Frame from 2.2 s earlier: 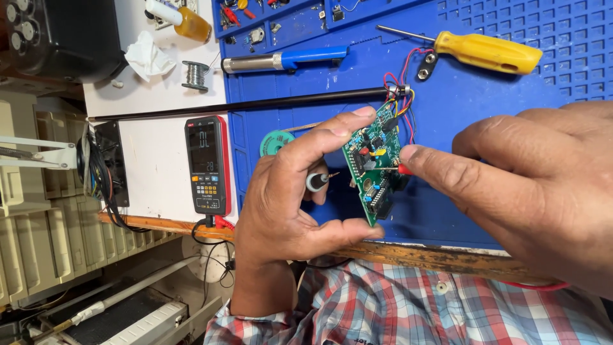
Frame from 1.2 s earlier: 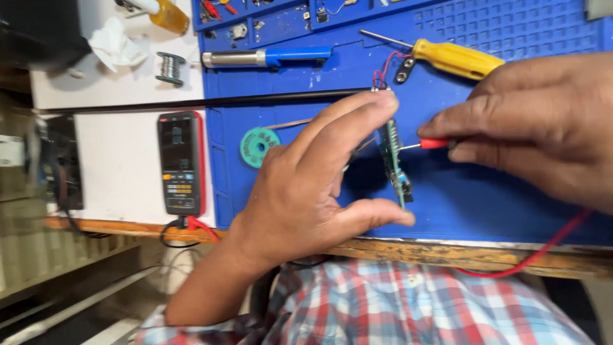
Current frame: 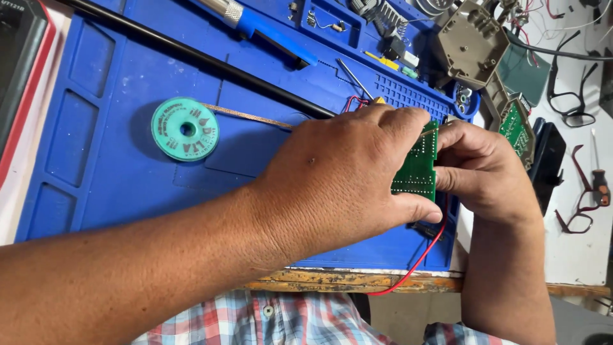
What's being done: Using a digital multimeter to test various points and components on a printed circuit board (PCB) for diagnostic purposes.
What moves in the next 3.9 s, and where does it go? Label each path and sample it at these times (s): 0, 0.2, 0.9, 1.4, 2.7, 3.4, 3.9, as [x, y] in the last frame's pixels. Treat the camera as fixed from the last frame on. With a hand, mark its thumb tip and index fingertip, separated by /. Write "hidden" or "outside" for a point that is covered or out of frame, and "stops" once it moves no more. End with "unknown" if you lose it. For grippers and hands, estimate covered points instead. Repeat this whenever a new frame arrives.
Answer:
green circuit board: [416, 163] [417, 163] [421, 165] [420, 168] [418, 176] [413, 185] [414, 191]
black and grey multimeter probe: [426, 132] [427, 132] [429, 138] [429, 147] [425, 146] hidden hidden
left hand: [434, 221]/[408, 144] [436, 221]/[409, 144] [434, 221]/[404, 150] [430, 222]/[402, 150] [427, 244]/[404, 144] [372, 161]/[387, 137] [363, 167]/[381, 146]
right hand: [429, 179]/[429, 157] [432, 175]/[424, 156] [430, 173]/[422, 162] [425, 177]/[425, 159] [421, 184]/[413, 173] [420, 188]/[417, 179] [419, 187]/[414, 179]

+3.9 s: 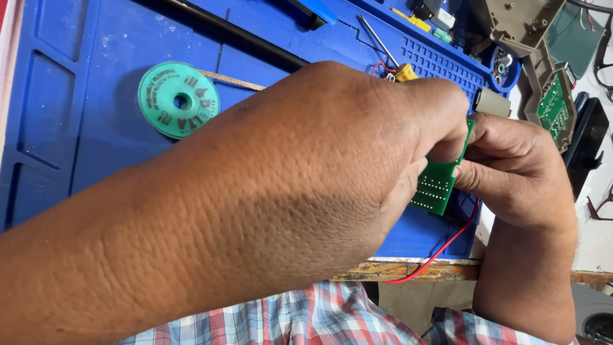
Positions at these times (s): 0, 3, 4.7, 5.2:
green circuit board: [441, 176] [413, 145] hidden hidden
left hand: [390, 150]/[411, 124] [371, 171]/[380, 161] [373, 176]/[392, 163] [374, 162]/[373, 172]
right hand: [448, 172]/[442, 162] [431, 159]/[431, 154] unknown

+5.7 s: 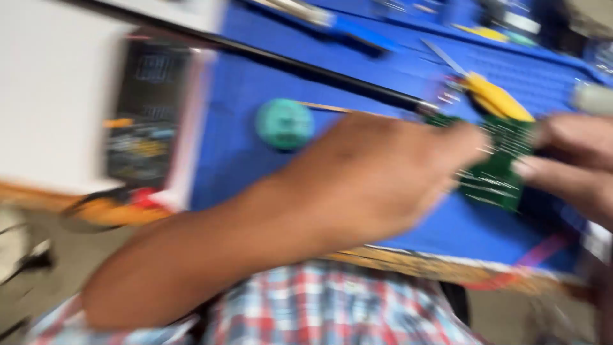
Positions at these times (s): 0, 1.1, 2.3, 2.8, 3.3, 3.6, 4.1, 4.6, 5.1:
green circuit board: [493, 160] [479, 152] hidden hidden [482, 154] [476, 157] [489, 165] [489, 167] [473, 151]
black and grey multimeter probe: hidden hidden hidden hidden hidden [456, 183] [476, 176] [481, 178] [486, 181]
left hand: [441, 182]/[449, 164] [405, 195]/[429, 194] [437, 198]/[480, 115] [451, 195]/[487, 119] [435, 200]/[482, 107] [440, 197]/[476, 99] [406, 207]/[481, 116] [417, 207]/[481, 119] [464, 197]/[454, 193]

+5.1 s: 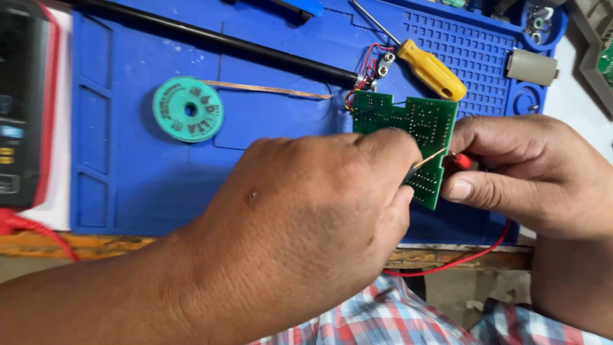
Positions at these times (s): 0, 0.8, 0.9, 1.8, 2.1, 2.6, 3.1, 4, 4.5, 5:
green circuit board: [407, 134] [356, 156] [350, 160] [319, 137] [318, 140] [354, 151] [388, 148] [418, 140] [416, 134] [419, 129]
red multimeter probe: [463, 161] [410, 201] [403, 206] [424, 162] [427, 161] [397, 206] [433, 181] [481, 160] [482, 150] [479, 145]
black and grey multimeter probe: [414, 170] [291, 209] [289, 209] [241, 194] [239, 198] [287, 217] [340, 215] [381, 188] [390, 181] [391, 180]
left hand: [394, 188]/[382, 186] [358, 223]/[340, 202] [349, 221]/[330, 207] [288, 190]/[284, 187] [287, 194]/[281, 188] [332, 217]/[332, 190] [398, 214]/[383, 182] [398, 194]/[409, 155] [397, 199]/[404, 155] [391, 197]/[402, 149]
right hand: [448, 191]/[444, 186] [396, 227]/[360, 183] [393, 231]/[354, 186] [356, 233]/[339, 177] [360, 235]/[342, 176] [388, 231]/[353, 177] [395, 235]/[394, 177] [455, 200]/[427, 155] [460, 184]/[423, 144] [458, 178]/[444, 161]

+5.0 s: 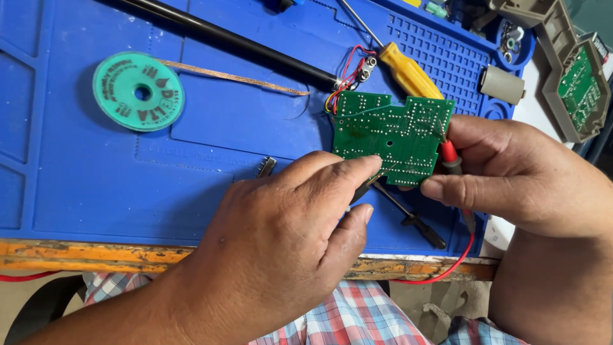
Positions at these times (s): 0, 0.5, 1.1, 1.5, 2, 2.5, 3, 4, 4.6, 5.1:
green circuit board: [393, 137] [392, 138] [393, 139] [394, 142] [390, 150] [348, 162] [294, 127] [380, 143] [387, 142] [390, 141]
red multimeter probe: [450, 158] [451, 157] [452, 160] [454, 165] [452, 177] [400, 201] [378, 190] [440, 185] [442, 203] [442, 205]
black and grey multimeter probe: [362, 190] [363, 191] [364, 191] [367, 196] [364, 207] [288, 235] [211, 199] [368, 200] [377, 184] [393, 185]
left hand: [361, 208]/[375, 157] [362, 210]/[374, 156] [364, 210]/[375, 157] [367, 215]/[380, 163] [370, 220]/[387, 173] [367, 243]/[334, 184] [245, 182]/[241, 158] [375, 223]/[375, 174] [351, 206]/[371, 167] [382, 206]/[400, 144]
right hand: [428, 191]/[415, 172] [429, 191]/[420, 177] [429, 193]/[387, 145] [431, 201]/[384, 148] [418, 220]/[387, 165] [370, 236]/[347, 179] [380, 202]/[339, 162] [426, 173]/[416, 163] [434, 166]/[410, 169] [436, 173]/[409, 167]

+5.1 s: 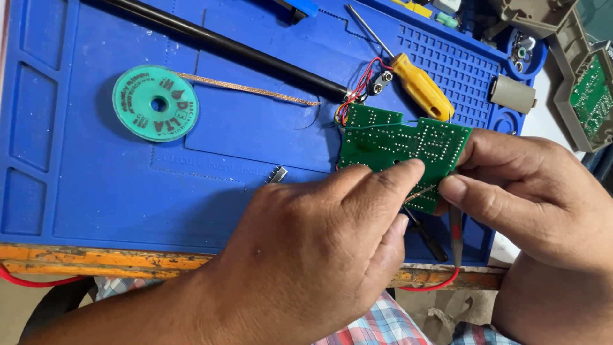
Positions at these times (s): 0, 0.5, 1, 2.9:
green circuit board: [403, 153] [403, 152] [385, 154] [309, 135]
red multimeter probe: [455, 218] [455, 223] [437, 198] hidden
black and grey multimeter probe: [407, 200] [410, 197] [373, 220] [241, 173]
left hand: [395, 220]/[415, 160] [401, 221]/[424, 156] [415, 240]/[408, 164] [290, 178]/[283, 137]
right hand: [450, 186]/[421, 179] [450, 191]/[424, 190] [424, 216]/[406, 195] unknown

